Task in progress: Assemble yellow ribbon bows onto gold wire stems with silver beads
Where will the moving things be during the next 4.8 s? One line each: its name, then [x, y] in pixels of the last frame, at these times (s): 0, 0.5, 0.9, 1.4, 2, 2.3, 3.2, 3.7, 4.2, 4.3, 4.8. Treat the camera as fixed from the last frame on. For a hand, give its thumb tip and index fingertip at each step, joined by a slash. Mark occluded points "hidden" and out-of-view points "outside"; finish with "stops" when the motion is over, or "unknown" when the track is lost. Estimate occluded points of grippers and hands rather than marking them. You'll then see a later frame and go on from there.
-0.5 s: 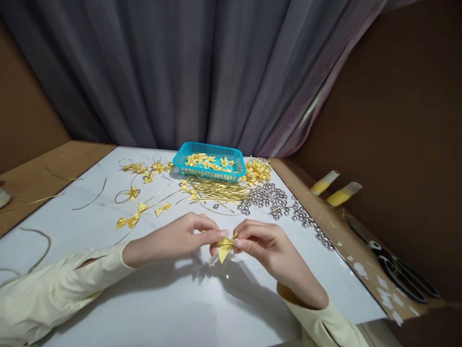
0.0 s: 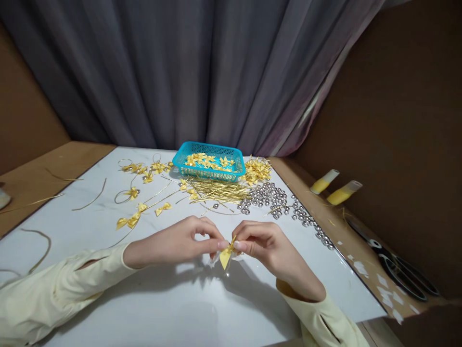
yellow ribbon bow with silver bead: [228, 251] [229, 253] [227, 240] [228, 240] [229, 240] [229, 239] [229, 242] [229, 259] [231, 256] stops
needle with thin gold thread: hidden hidden [250, 250] [232, 251] [232, 252] [232, 252] [232, 254] hidden hidden hidden hidden
left hand: [229, 244]/[220, 261] [230, 248]/[227, 257] [226, 238]/[223, 247] [228, 240]/[225, 250] [227, 239]/[222, 255] [227, 241]/[222, 256] [228, 243]/[225, 255] [229, 260]/[223, 268] [233, 248]/[228, 261] [233, 249]/[228, 260] [232, 253]/[229, 258]
right hand: [232, 242]/[235, 256] [231, 241]/[234, 256] [279, 218]/[274, 232] [242, 261]/[229, 260] [238, 257]/[228, 266] [238, 257]/[228, 268] [243, 261]/[235, 271] [237, 257]/[233, 266] [241, 250]/[238, 260] stops

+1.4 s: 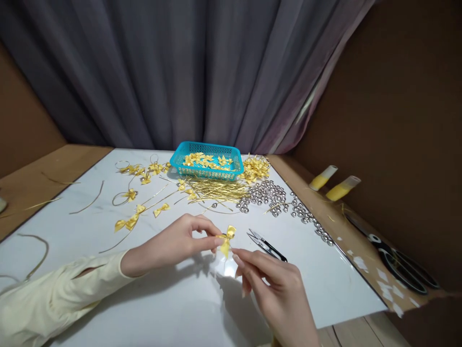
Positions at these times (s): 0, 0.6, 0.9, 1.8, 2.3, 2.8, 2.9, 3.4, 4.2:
yellow ribbon bow with silver bead: [226, 239] [227, 239] [227, 238] [227, 241] [227, 258] [229, 255] [229, 255] [229, 255] [228, 260]
left hand: [226, 239]/[223, 250] [225, 238]/[220, 254] [225, 240]/[220, 255] [226, 242]/[223, 254] [228, 259]/[222, 267] [231, 247]/[226, 260] [231, 248]/[226, 259] [230, 252]/[228, 257] [226, 255]/[230, 265]
right hand: [241, 260]/[227, 259] [237, 255]/[227, 265] [237, 256]/[227, 267] [241, 260]/[233, 270] [235, 256]/[232, 265] [239, 249]/[236, 259] [240, 249]/[236, 259] [241, 249]/[237, 259] [242, 255]/[232, 265]

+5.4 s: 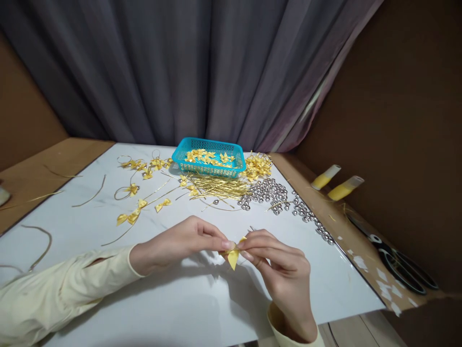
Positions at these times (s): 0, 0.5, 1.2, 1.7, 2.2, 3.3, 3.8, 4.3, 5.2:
yellow ribbon bow with silver bead: [233, 253] [235, 251] [235, 252] [235, 245] [236, 243] [234, 242] [233, 239] [232, 245] [230, 254]
needle with thin gold thread: hidden hidden hidden [250, 258] [240, 253] [237, 253] [236, 251] [234, 253] hidden
left hand: [235, 246]/[234, 256] [235, 248]/[234, 261] [235, 250]/[235, 264] [232, 243]/[232, 254] [234, 242]/[233, 254] [228, 243]/[229, 252] [230, 239]/[230, 256] [227, 244]/[226, 261] [225, 253]/[225, 265]
right hand: [246, 250]/[240, 260] [247, 249]/[241, 260] [248, 250]/[240, 261] [264, 245]/[258, 254] [243, 259]/[241, 283] [237, 255]/[235, 275] [239, 256]/[231, 263] [251, 264]/[235, 265] [250, 268]/[234, 276]

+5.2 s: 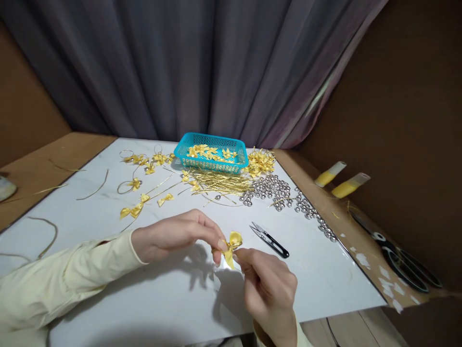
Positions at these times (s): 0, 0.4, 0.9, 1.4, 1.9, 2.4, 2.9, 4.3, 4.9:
left hand: [227, 247]/[227, 259] [225, 249]/[225, 260] [225, 251]/[222, 262] [220, 240]/[219, 253] [221, 241]/[220, 252] [220, 244]/[218, 257] [219, 242]/[218, 254] [222, 244]/[222, 256] [231, 246]/[227, 261]
right hand: [251, 263]/[235, 269] [250, 265]/[232, 269] [249, 267]/[232, 267] [237, 256]/[226, 258] [238, 261]/[232, 283] [233, 265]/[229, 287] [233, 263]/[226, 283] [230, 259]/[222, 272] [236, 260]/[226, 274]

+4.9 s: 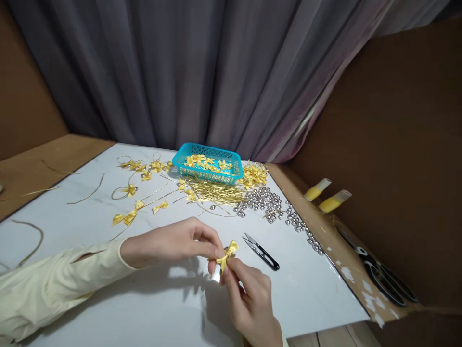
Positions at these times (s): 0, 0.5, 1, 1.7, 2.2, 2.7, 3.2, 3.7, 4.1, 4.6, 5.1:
yellow ribbon bow with silver bead: [227, 254] [223, 247] [223, 264] [223, 256] [216, 267] [221, 271] [231, 245] [230, 251] [226, 253] stops
needle with thin gold thread: hidden hidden hidden [258, 237] [248, 245] [237, 253] [228, 260] [224, 264] [224, 269] [225, 268] [233, 288]
left hand: [225, 256]/[221, 270] [216, 249]/[211, 262] [221, 258]/[219, 271] [212, 262]/[213, 272] [213, 266]/[208, 274] [220, 270]/[213, 283] [232, 242]/[226, 250] [231, 243]/[227, 253] [227, 241]/[228, 257] [228, 244]/[229, 257] [227, 256]/[229, 263]
right hand: [229, 269]/[220, 284] [242, 260]/[233, 250] [229, 248]/[226, 257] [284, 219]/[282, 243] unknown

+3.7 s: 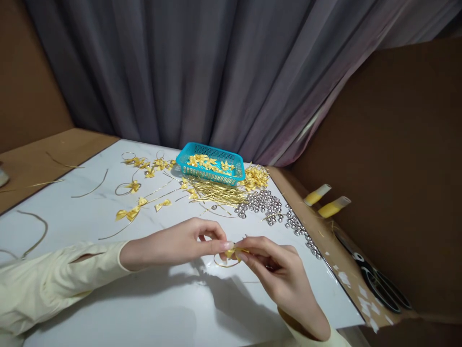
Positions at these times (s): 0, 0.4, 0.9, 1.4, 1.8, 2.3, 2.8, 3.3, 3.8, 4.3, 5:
yellow ribbon bow with silver bead: [231, 252] [227, 253] [229, 251] [228, 254] [229, 257] [229, 248] [226, 245] [224, 246] [223, 247] [227, 238] [232, 243]
needle with thin gold thread: [225, 264] [225, 269] [227, 268] [233, 288] [231, 290] [231, 291] [265, 256] [289, 252] [314, 256] [273, 279] [228, 257]
left hand: [233, 243]/[229, 253] [229, 241]/[229, 257] [230, 244]/[230, 257] [228, 257]/[230, 263] [232, 254]/[233, 269] [227, 245]/[226, 265] [219, 244]/[218, 263] [217, 244]/[218, 263] [217, 247]/[217, 264] [221, 238]/[222, 251] [227, 245]/[229, 254]
right hand: [241, 254]/[236, 253] [237, 252]/[229, 254] [237, 246]/[230, 248] [236, 251]/[231, 256] [235, 251]/[231, 256] [237, 247]/[232, 242] [277, 261]/[265, 253] [294, 256]/[287, 256] [343, 251]/[341, 242] [296, 259]/[288, 252] [232, 261]/[225, 270]

